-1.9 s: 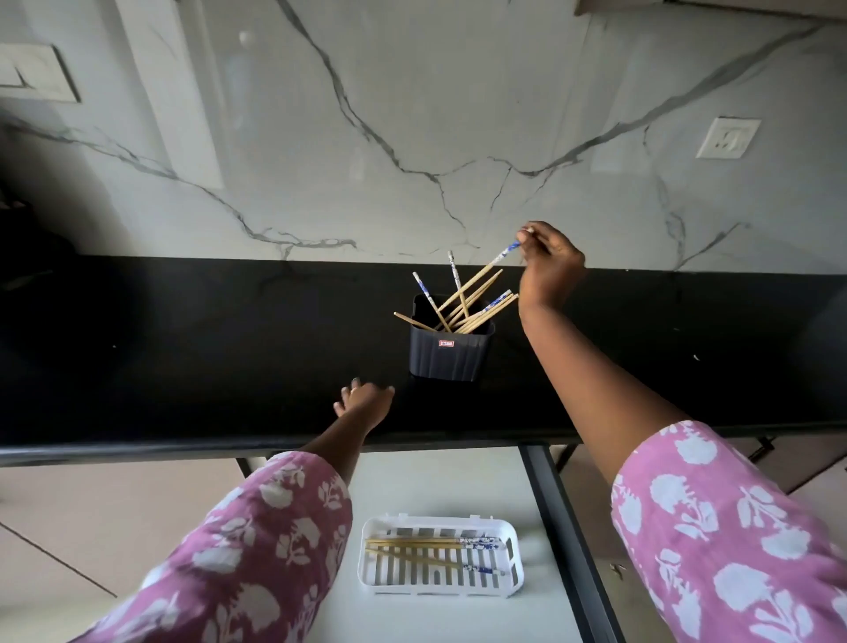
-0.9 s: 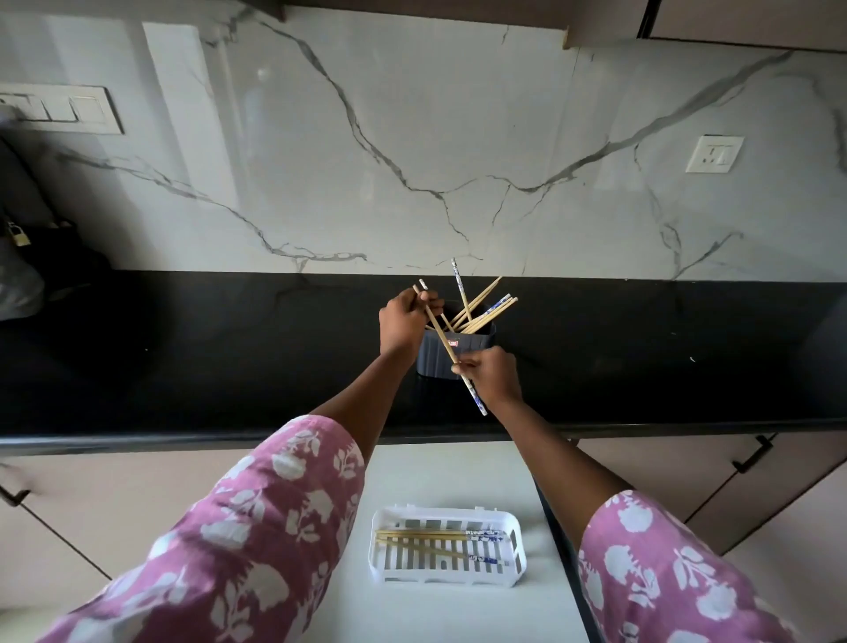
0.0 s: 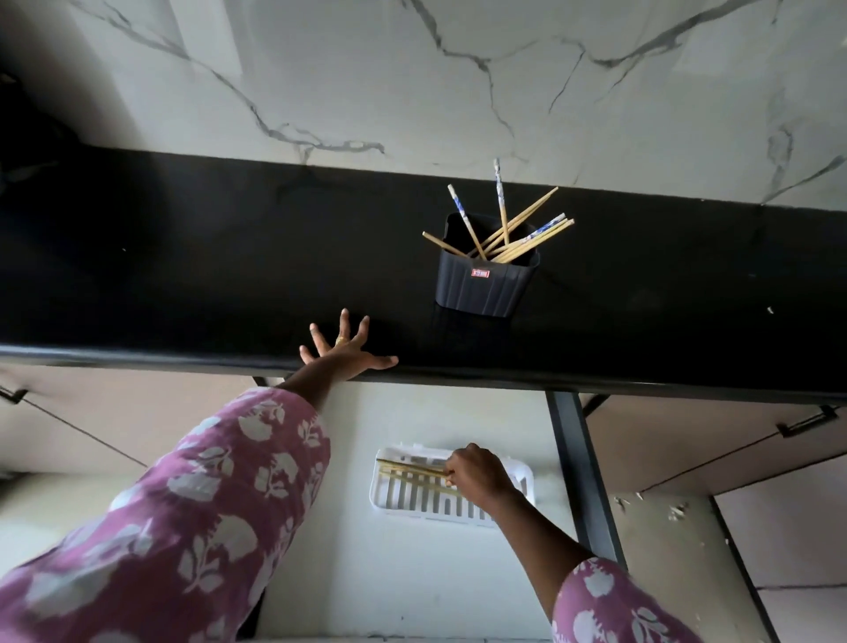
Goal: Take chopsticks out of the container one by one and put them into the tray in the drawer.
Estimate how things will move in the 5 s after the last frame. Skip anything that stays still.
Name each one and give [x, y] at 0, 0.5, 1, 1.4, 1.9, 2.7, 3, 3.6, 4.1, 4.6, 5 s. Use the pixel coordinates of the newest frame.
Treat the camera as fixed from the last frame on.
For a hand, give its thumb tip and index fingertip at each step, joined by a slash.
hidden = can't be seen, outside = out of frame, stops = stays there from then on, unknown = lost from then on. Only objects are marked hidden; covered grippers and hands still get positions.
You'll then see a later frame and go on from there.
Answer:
wooden chopstick with blue-white end: [447, 247] [447, 247] [447, 247] [447, 247] [447, 247] [458, 234] [497, 192] [499, 258] [432, 451] [441, 476] [441, 474]
right hand: [458, 473]/[451, 477] [460, 485]/[449, 485] [458, 478]/[445, 475] [446, 440]/[461, 441] [458, 257]/[452, 252] [460, 235]/[454, 230] [497, 183]/[497, 179] [512, 241]/[507, 234] [418, 445]/[411, 441] [426, 475]/[420, 474] [430, 485]/[418, 484]

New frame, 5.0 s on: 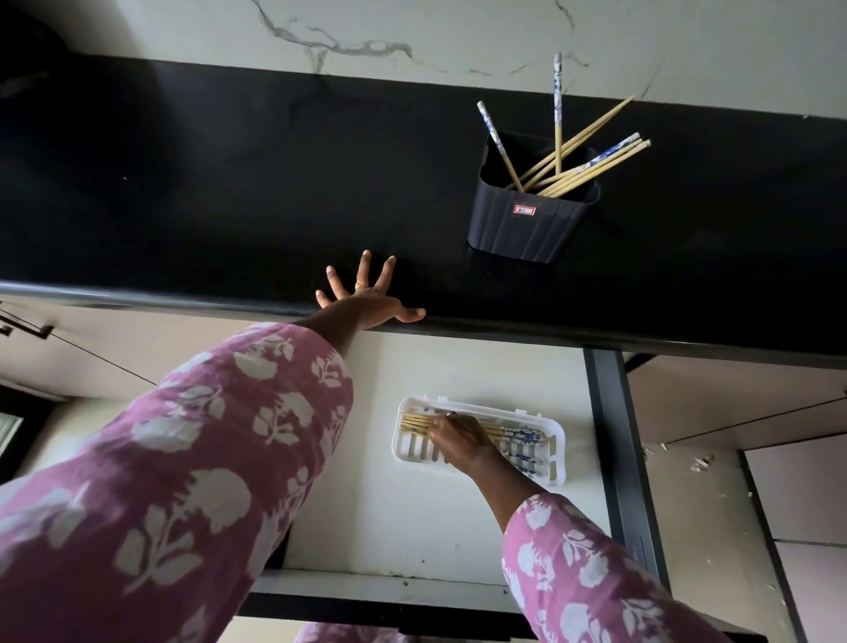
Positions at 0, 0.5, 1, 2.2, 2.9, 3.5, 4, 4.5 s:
wooden chopstick with blue-white end: [598, 171] [598, 171] [598, 171] [607, 168] [641, 114] [476, 361] [468, 434] [469, 436]
right hand: [455, 439]/[442, 436] [461, 446]/[453, 445] [522, 359]/[514, 367] [608, 153]/[618, 164] [702, 66]/[683, 73] [458, 324]/[460, 332] [449, 433]/[440, 432] [439, 433]/[430, 437]

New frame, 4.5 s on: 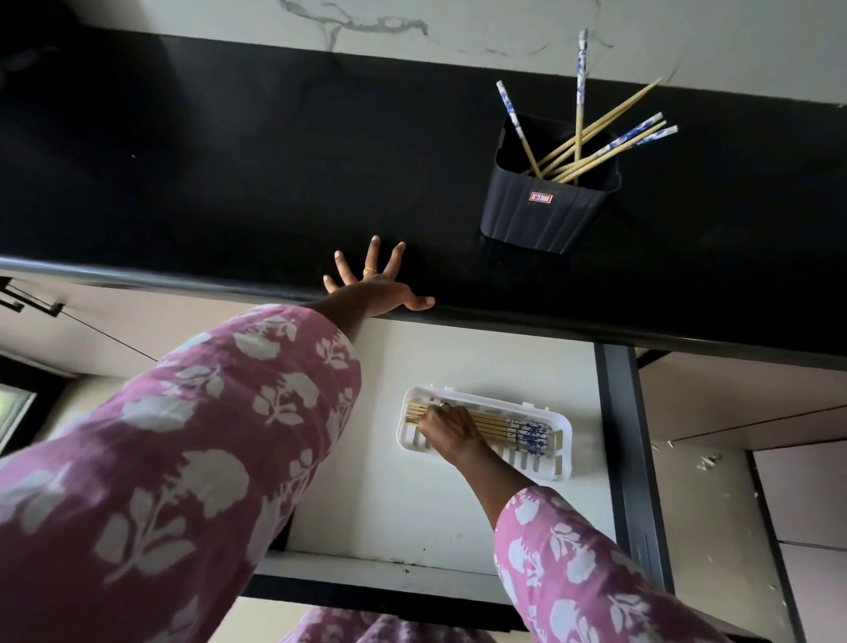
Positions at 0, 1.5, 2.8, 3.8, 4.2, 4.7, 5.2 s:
wooden chopstick with blue-white end: [611, 152] [613, 154] [675, 67] [472, 414] [467, 432] [466, 436] [474, 437]
right hand: [444, 423]/[434, 427] [622, 140]/[641, 143] [747, 15]/[738, 32] [442, 400]/[439, 395] [428, 424]/[422, 422] [437, 421]/[427, 423] [450, 427]/[443, 429]

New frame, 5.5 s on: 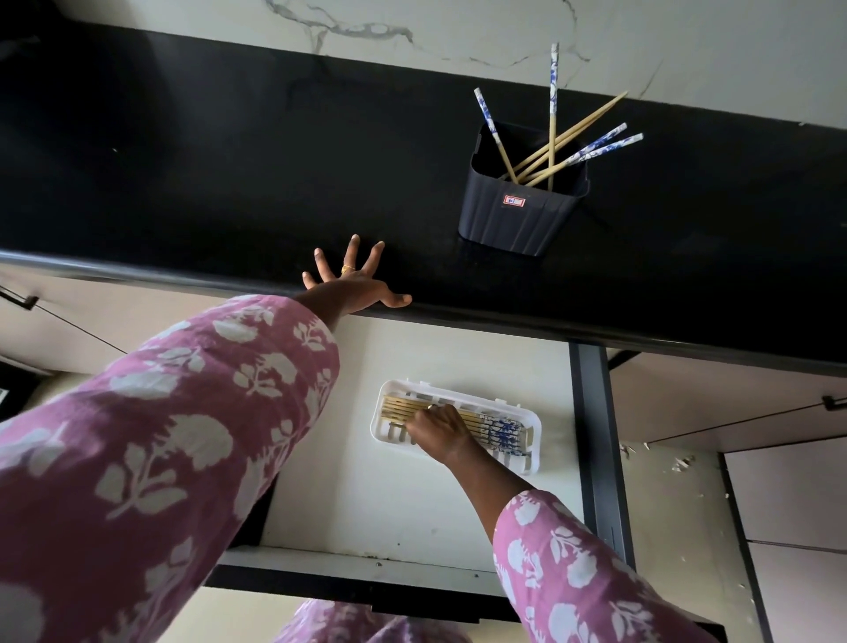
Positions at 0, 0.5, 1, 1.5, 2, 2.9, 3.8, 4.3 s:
wooden chopstick with blue-white end: [578, 155] [578, 155] [578, 155] [578, 155] [568, 147] [643, 109] [472, 366] [457, 415]
right hand: [425, 422]/[418, 424] [443, 390]/[441, 384] [550, 181]/[547, 193] [565, 152]/[560, 152] [557, 159]/[546, 157] [657, 102]/[649, 103] [482, 384]/[477, 387] [482, 428]/[475, 417]

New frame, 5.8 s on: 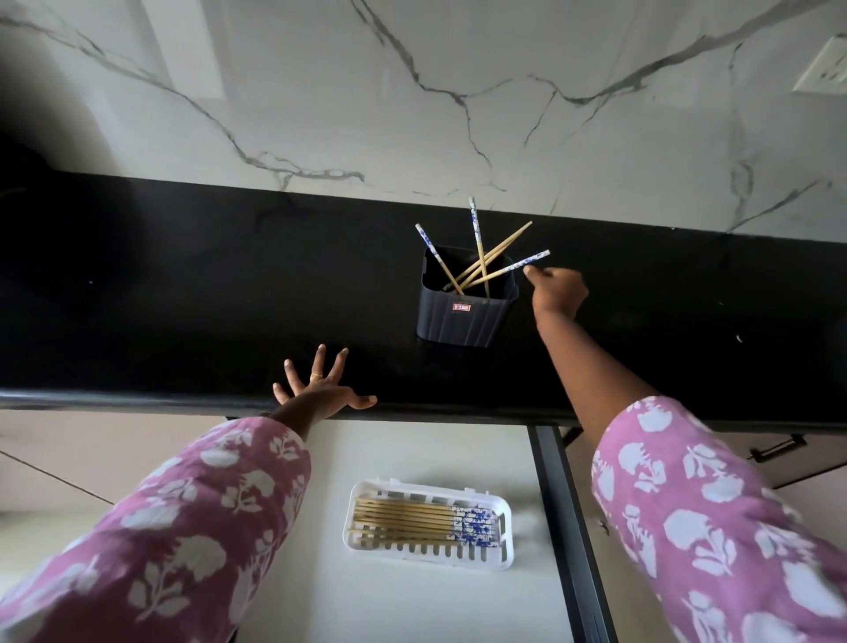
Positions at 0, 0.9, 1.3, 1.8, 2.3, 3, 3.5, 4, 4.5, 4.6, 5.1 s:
wooden chopstick with blue-white end: [507, 269] [526, 254] [507, 225] [449, 252] [441, 330] [429, 476] [418, 523] [418, 523] hidden hidden hidden
left hand: [375, 399]/[345, 350] [373, 379]/[342, 351] [372, 249]/[364, 255] [416, 185]/[425, 163] [433, 253]/[443, 247] [374, 381]/[346, 348] stops
right hand: [527, 264]/[536, 278] [562, 219]/[564, 224] [592, 213]/[591, 222] [486, 308]/[483, 318] [432, 326]/[436, 314] [425, 482]/[427, 477] [424, 521]/[423, 522] [416, 515]/[414, 518] [437, 483]/[433, 486] [444, 467]/[444, 470] [452, 302]/[455, 300]

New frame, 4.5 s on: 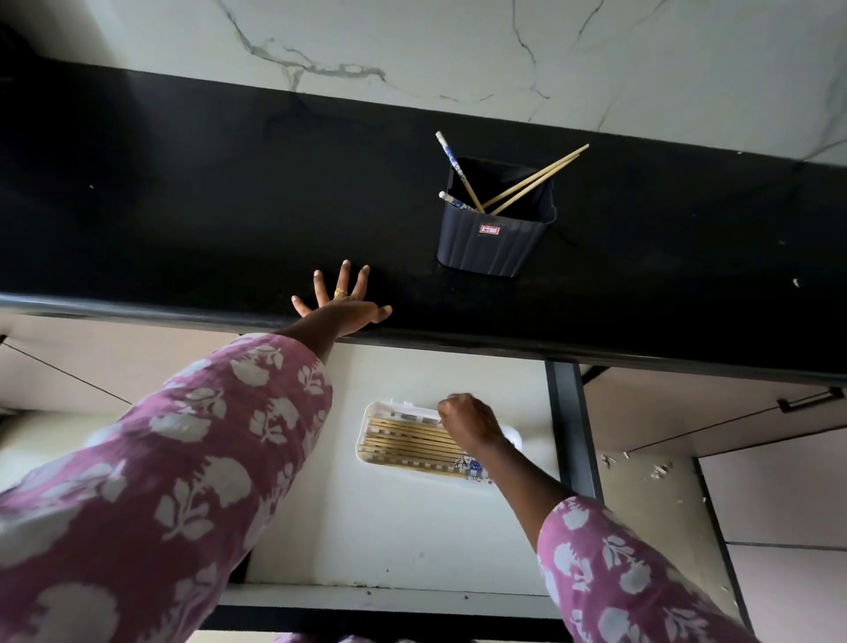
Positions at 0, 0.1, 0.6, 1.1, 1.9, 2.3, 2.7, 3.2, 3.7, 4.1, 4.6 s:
wooden chopstick with blue-white end: [459, 203] [459, 203] [459, 203] [459, 200] [535, 124] [503, 179] [478, 209] [469, 268] [447, 400] [432, 441] [430, 440]
left hand: [390, 308]/[367, 271] [390, 309]/[367, 272] [391, 307]/[368, 273] [391, 307]/[366, 269] [413, 153]/[423, 174] [447, 90]/[469, 72] [474, 127]/[499, 135] [477, 199]/[487, 213] [390, 308]/[352, 271] stops
right hand: [451, 412]/[446, 415] [458, 397]/[459, 400] [481, 222]/[483, 220] [437, 204]/[450, 211] [670, 106]/[674, 108] [592, 259]/[571, 261] [491, 296]/[483, 308] [461, 279]/[465, 269] [447, 408]/[442, 405] [442, 440]/[437, 442] [424, 433]/[423, 434]

